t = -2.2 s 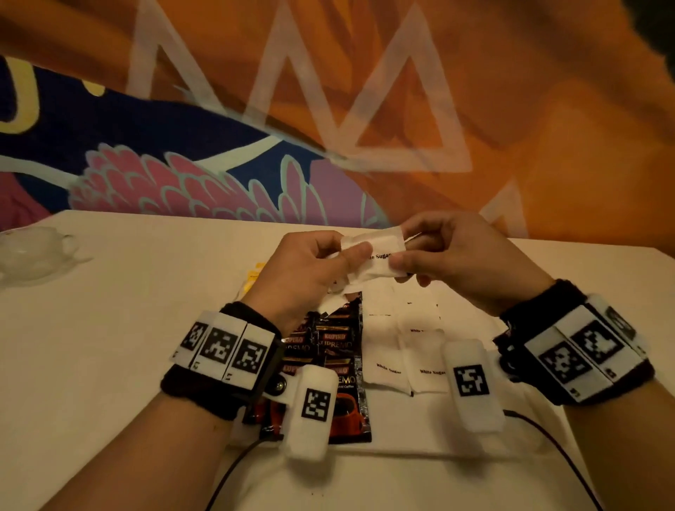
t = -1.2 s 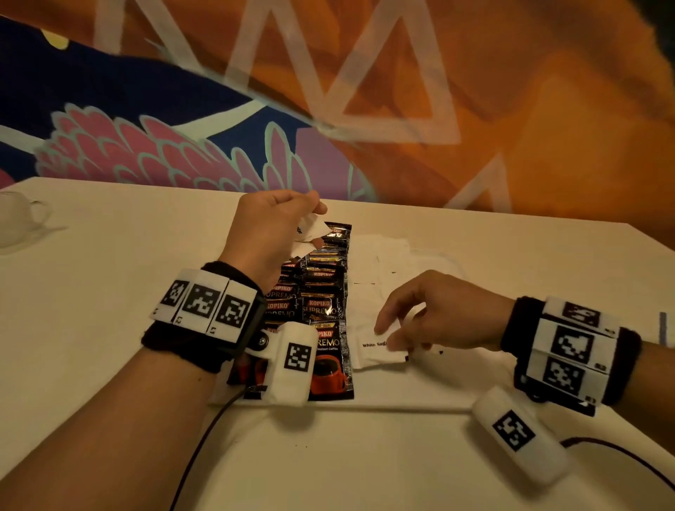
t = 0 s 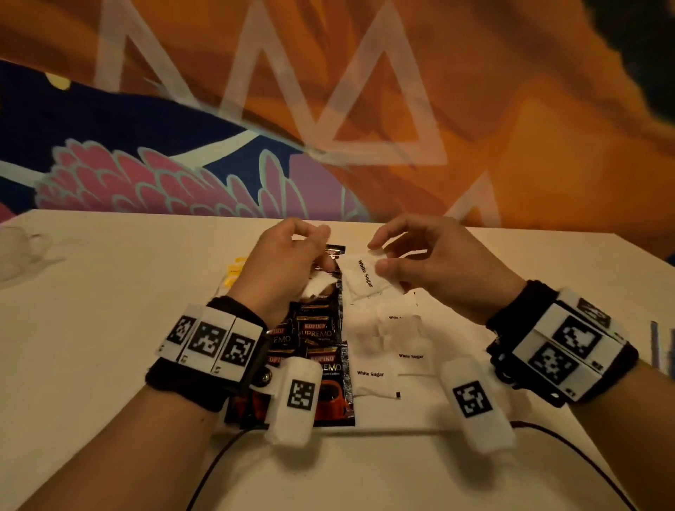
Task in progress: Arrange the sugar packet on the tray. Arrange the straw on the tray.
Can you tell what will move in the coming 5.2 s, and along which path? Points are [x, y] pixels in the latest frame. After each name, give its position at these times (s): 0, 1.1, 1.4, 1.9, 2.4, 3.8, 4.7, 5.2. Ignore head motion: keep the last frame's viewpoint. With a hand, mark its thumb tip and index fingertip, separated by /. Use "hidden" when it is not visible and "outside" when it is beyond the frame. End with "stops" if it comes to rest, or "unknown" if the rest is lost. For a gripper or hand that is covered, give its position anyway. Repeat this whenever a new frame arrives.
white sugar packet: [364, 274] [418, 371] stops
white sugar packet: [319, 284] [344, 295] [371, 313] [405, 399] hidden hidden hidden hidden
left hand: [328, 225]/[327, 238] [342, 276]/[349, 263] [367, 291]/[370, 278] [330, 249]/[340, 245] [290, 378]/[273, 345] outside/[637, 319] outside outside
right hand: [375, 270]/[371, 253] [405, 362]/[411, 346] [374, 299]/[387, 296] [404, 387]/[422, 371] [316, 397]/[313, 369] outside outside outside

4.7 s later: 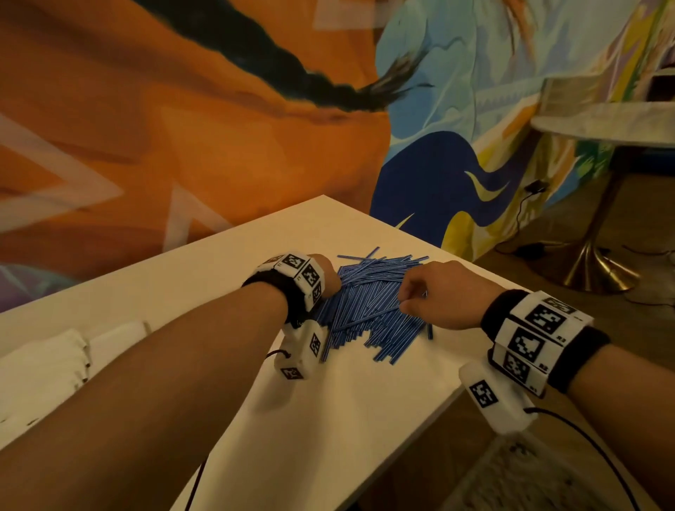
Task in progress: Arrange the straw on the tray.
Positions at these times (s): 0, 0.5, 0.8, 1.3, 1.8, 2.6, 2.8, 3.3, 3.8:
bundle of blue straws: [340, 297] [354, 292] [338, 283] [244, 269] outside hidden hidden outside outside
left hand: [327, 280]/[322, 285] [353, 304]/[341, 297] [333, 290]/[322, 294] [259, 256]/[265, 263] [57, 212]/[62, 209] outside unknown
right hand: [396, 302]/[397, 302] [391, 299]/[391, 296] [386, 298]/[387, 296] [331, 290]/[325, 296] [128, 268]/[107, 333] outside outside outside outside

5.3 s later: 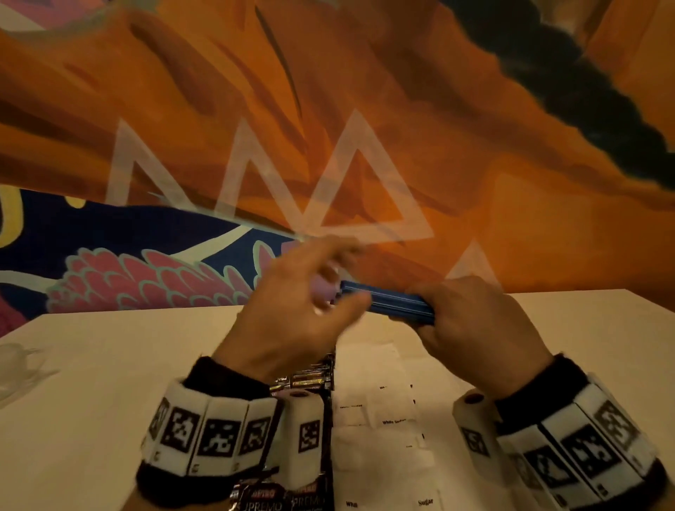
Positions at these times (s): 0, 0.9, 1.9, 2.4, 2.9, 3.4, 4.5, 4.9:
bundle of blue straws: [395, 303] [283, 268] [443, 273] [422, 342] [435, 387] [445, 392] [448, 400] [447, 398]
left hand: [370, 286]/[370, 249] [192, 199]/[217, 252] [410, 238]/[437, 260] [430, 326]/[440, 328] [450, 385]/[446, 388] [443, 370]/[436, 380] [448, 389]/[446, 377] [496, 387]/[482, 363]
right hand: [391, 305]/[393, 304] [501, 218]/[400, 227] [428, 302]/[431, 309] [453, 348]/[464, 377] [518, 435]/[509, 384] [491, 402]/[489, 386] [476, 400]/[470, 386] [553, 391]/[548, 385]

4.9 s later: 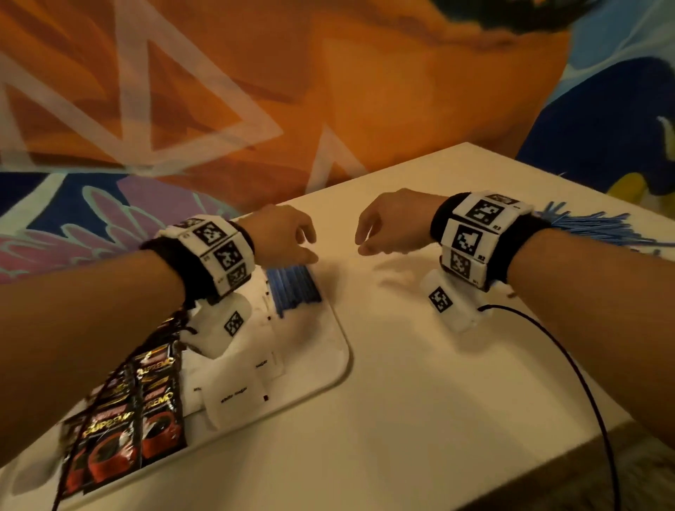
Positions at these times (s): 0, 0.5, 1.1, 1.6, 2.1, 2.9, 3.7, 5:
bundle of blue straws: [591, 224] [591, 224] [609, 238] [575, 245] [534, 205] [306, 143] [203, 197] [195, 244]
left hand: [319, 259]/[314, 243] [586, 243]/[515, 243] [615, 257]/[579, 228] [561, 250]/[543, 243] [513, 221]/[499, 235] [337, 99]/[321, 152] [269, 199]/[233, 222] [199, 244]/[182, 253]
right hand: [355, 248]/[358, 244] [660, 241]/[649, 244] outside [657, 267]/[654, 271] [606, 253]/[601, 259] [365, 169]/[357, 223] [131, 45]/[202, 131] [220, 249]/[237, 243]

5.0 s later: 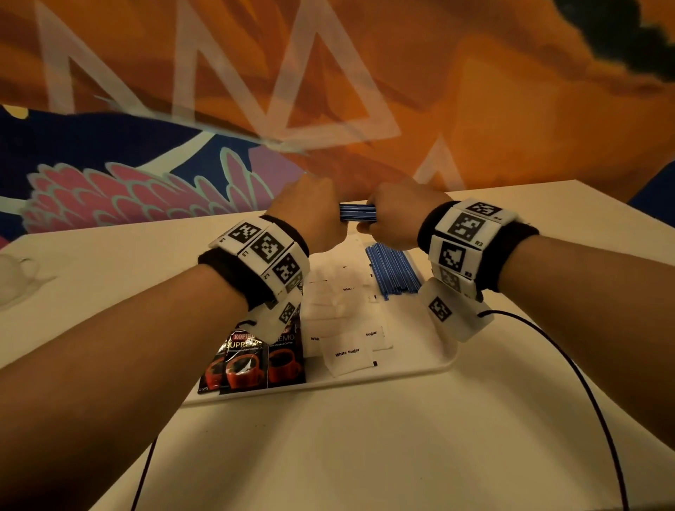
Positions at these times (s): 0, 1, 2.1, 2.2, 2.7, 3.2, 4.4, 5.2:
bundle of blue straws: [358, 213] [368, 208] [385, 237] [391, 263] [408, 318] [412, 319] [415, 331] [417, 336]
left hand: [339, 215]/[327, 220] [361, 131]/[367, 168] [394, 209]/[401, 212] [401, 249]/[410, 252] [419, 303]/[416, 308] [412, 302]/[408, 297] [420, 326]/[416, 311] [625, 308]/[579, 284]
right hand: [358, 224]/[369, 223] [355, 225]/[370, 241] [395, 263]/[400, 269] [419, 260]/[427, 266] [435, 289]/[443, 292] [447, 308]/[442, 303] [427, 332]/[417, 300] outside

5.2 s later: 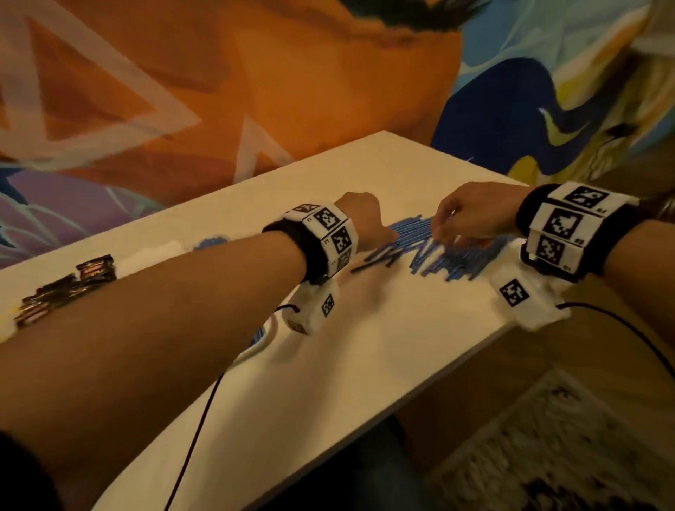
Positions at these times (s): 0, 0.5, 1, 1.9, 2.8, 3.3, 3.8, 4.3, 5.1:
bundle of blue straws: [422, 240] [475, 235] [404, 236] [280, 165] [103, 173] [87, 210] [69, 233] [59, 229] outside
left hand: [399, 234]/[371, 224] [472, 252]/[447, 240] [408, 224]/[402, 235] [289, 160]/[294, 146] [168, 136]/[160, 180] [160, 215]/[159, 216] [110, 241]/[89, 244] [100, 237]/[96, 229] outside
right hand: [433, 232]/[436, 239] [488, 237]/[490, 245] [468, 236]/[474, 243] [351, 224]/[350, 229] [167, 136]/[192, 201] [102, 205]/[107, 177] [131, 230]/[147, 228] [121, 240]/[160, 242] [51, 267]/[90, 264]

